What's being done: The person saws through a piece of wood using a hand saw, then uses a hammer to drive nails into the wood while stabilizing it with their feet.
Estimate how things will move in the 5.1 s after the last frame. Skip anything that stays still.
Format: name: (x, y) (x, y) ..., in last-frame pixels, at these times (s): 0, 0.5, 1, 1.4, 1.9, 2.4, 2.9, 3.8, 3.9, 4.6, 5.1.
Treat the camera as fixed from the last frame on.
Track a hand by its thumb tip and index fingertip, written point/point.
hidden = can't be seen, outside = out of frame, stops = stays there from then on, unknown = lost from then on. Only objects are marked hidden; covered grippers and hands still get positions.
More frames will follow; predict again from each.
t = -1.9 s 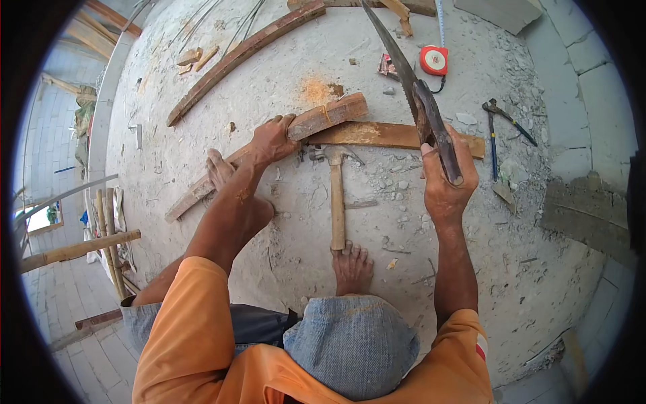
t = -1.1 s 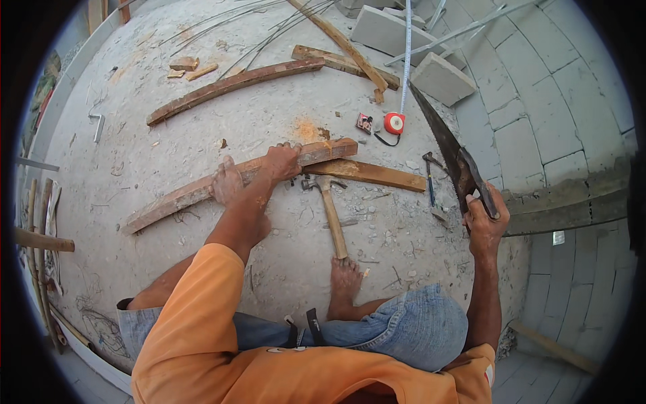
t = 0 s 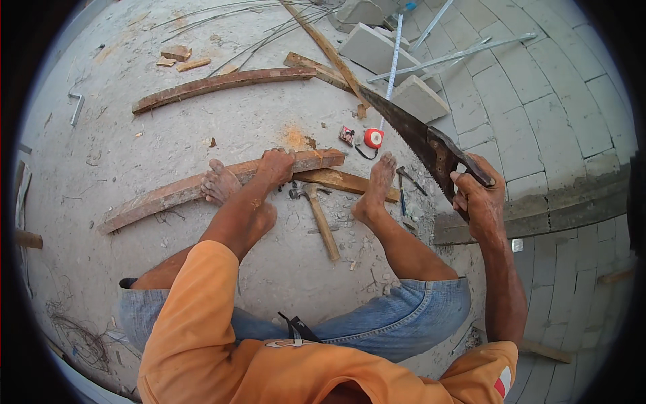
hand saw: (426, 144) (360, 149) (339, 163) (335, 162) (341, 191) (343, 188) (339, 142) (334, 132) (328, 134) (334, 158) (346, 138)
long reddish-brown wooden beam: (222, 179) (229, 175) (235, 173) (226, 176) (233, 176) (236, 171) (234, 173) (233, 173) (231, 174) (232, 167) (234, 163)
left hand: (285, 168)/(287, 157) (284, 174)/(288, 165) (281, 176)/(284, 164) (285, 176)/(284, 170) (283, 177)/(282, 173) (287, 170)/(288, 161) (297, 176)/(295, 164) (298, 172)/(295, 164) (296, 171)/(293, 165) (298, 173)/(296, 169) (298, 172)/(296, 162)
right hand: (452, 175)/(452, 159) (374, 177)/(376, 167) (343, 191)/(347, 181) (340, 186)/(345, 176) (350, 226)/(354, 213) (359, 222)/(360, 210) (347, 168)/(350, 155) (346, 151)/(346, 144) (338, 151)/(338, 147) (341, 186)/(344, 183) (354, 170)/(357, 161)

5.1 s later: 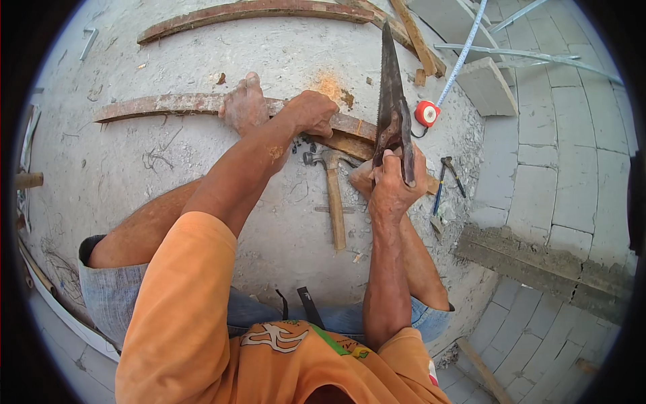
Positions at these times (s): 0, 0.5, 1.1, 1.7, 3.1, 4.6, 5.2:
hand saw: (393, 106) (375, 100) (373, 116) (364, 160) (374, 126) (367, 145) (373, 118)
long reddish-brown wooden beam: (242, 105) (237, 106) (241, 108) (240, 108) (256, 105) (249, 101) (254, 106)
left hand: (321, 131)/(323, 118) (321, 129)/(318, 119) (323, 130)/(319, 121) (319, 130)/(319, 117) (323, 123)/(323, 108) (317, 118)/(320, 100) (323, 122)/(324, 106)
right hand: (392, 153)/(400, 142) (376, 131)/(382, 122) (373, 154)/(375, 149) (367, 194)/(374, 182) (372, 162)/(379, 151) (365, 174)/(371, 162) (369, 154)/(376, 141)

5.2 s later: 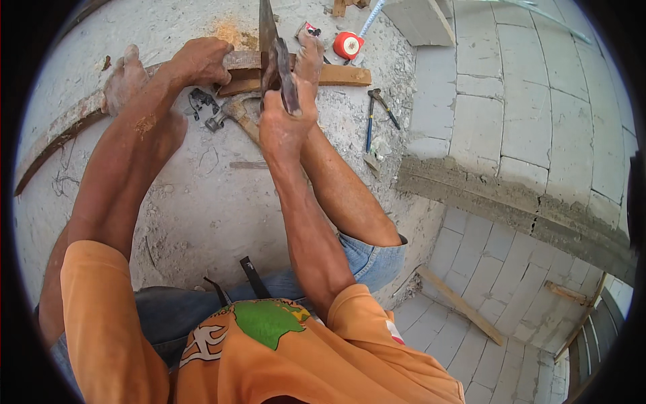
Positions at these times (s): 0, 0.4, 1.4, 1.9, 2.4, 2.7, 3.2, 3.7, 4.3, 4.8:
hand saw: (275, 56) (273, 62) (265, 128) (273, 71) (284, 37) (259, 121) (280, 88) (288, 116) (310, 85) (280, 53)
long reddish-brown wooden beam: (139, 81) (137, 80) (120, 85) (136, 77) (135, 77) (115, 83) (122, 87) (146, 71) (140, 88) (131, 93)
left hand: (220, 74)/(220, 56) (218, 74)/(217, 56) (201, 76)/(202, 56) (216, 72)/(216, 54) (218, 73)/(220, 52) (196, 79)/(198, 58) (199, 59)/(201, 40) (225, 54)/(225, 36) (225, 67)/(215, 63) (214, 84)/(219, 48)
right hand: (275, 100)/(281, 83) (275, 106)/(284, 88) (268, 149)/(273, 131) (276, 112)/(282, 97) (288, 71)/(296, 53) (260, 152)/(270, 132) (302, 126)/(312, 110) (287, 182)/(304, 164) (302, 168)/(314, 145) (288, 104)/(295, 92)

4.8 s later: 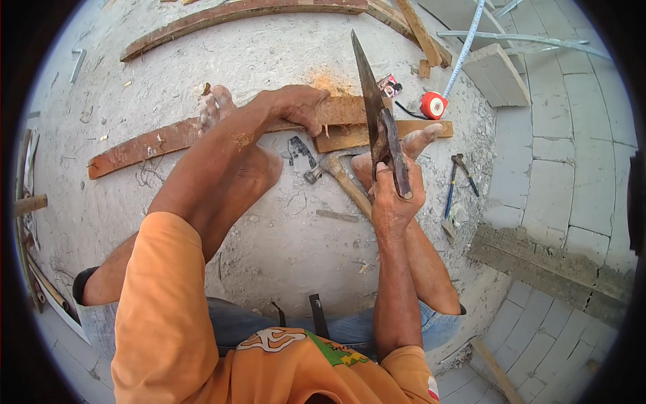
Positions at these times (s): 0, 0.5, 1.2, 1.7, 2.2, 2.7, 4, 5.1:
hand saw: (378, 119) (375, 106) (367, 93) (369, 91) (371, 110) (365, 81) (369, 132) (369, 146)
long reddish-brown wooden beam: (234, 123) (238, 115) (234, 112) (242, 111) (237, 112) stops
left hand: (314, 135)/(320, 101) (317, 138)/(322, 107) (325, 135)/(324, 107) (327, 135)/(325, 110) (324, 131)/(317, 115) (326, 132)/(318, 110) (332, 132)/(321, 111) (330, 133)/(324, 109)
right hand: (381, 168)/(389, 158) (379, 155)/(386, 149) (376, 144)/(381, 136) (374, 152)/(380, 144) (375, 157)/(380, 154) (368, 120)/(376, 109) (369, 185)/(377, 173) (366, 202)/(373, 192)

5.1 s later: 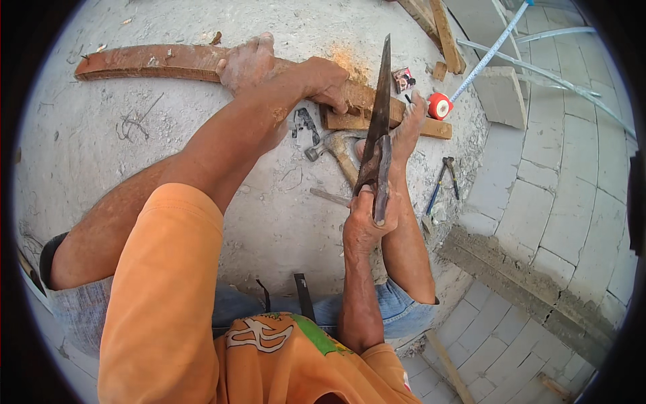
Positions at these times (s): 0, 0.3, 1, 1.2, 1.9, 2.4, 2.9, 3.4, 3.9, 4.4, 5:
hand saw: (378, 133) (392, 101) (389, 86) (375, 126) (388, 92) (373, 150) (383, 129) (387, 113) (383, 112) (377, 134) (376, 111)
left hand: (336, 111)/(333, 85) (334, 111)/(328, 86) (337, 108)/(331, 84) (328, 110)/(326, 84) (335, 109)/(330, 87) (331, 110)/(324, 87) (334, 105)/(330, 80) (333, 105)/(331, 82) (330, 104)/(327, 80) (330, 104)/(325, 80) (323, 100)/(321, 76)
right hand: (366, 189)/(374, 180) (385, 142)/(391, 140) (386, 130)/(394, 126) (368, 179)/(376, 176) (375, 160)/(384, 148) (367, 189)/(372, 184) (373, 181)/(377, 175) (379, 161)/(383, 158) (376, 150)/(381, 146) (371, 160)/(373, 159) (367, 163)/(385, 151)

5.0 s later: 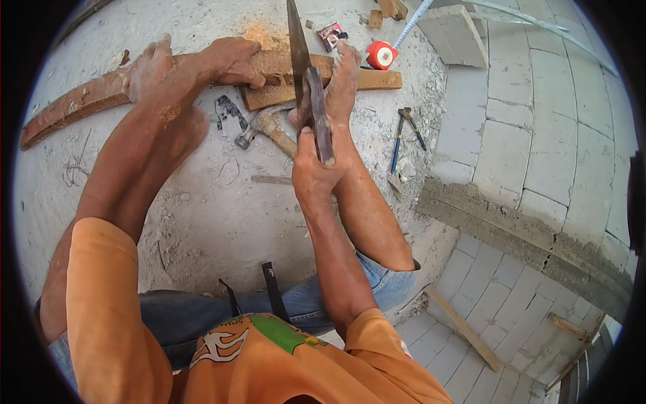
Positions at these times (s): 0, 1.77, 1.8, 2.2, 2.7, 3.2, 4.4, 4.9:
hand saw: (307, 79) (346, 112) (344, 108) (322, 78) (337, 77) (329, 69) (348, 48) (334, 41)
long reddish-brown wooden beam: (161, 78) (176, 73) (176, 73) (171, 71) (177, 74) (176, 73) (176, 72) (167, 71)
left hand: (252, 81)/(248, 56) (262, 74)/(248, 77) (260, 75)/(247, 80) (255, 82)/(249, 67) (251, 86)/(243, 84) (250, 91)/(250, 71) (265, 88)/(258, 71) (260, 87)/(247, 74)
right hand: (308, 137)/(326, 120) (339, 184)/(357, 170) (336, 179)/(353, 164) (317, 139)/(331, 124) (336, 138)/(347, 124) (328, 124)/(338, 116) (342, 102)/(347, 102) (318, 96)/(339, 75)

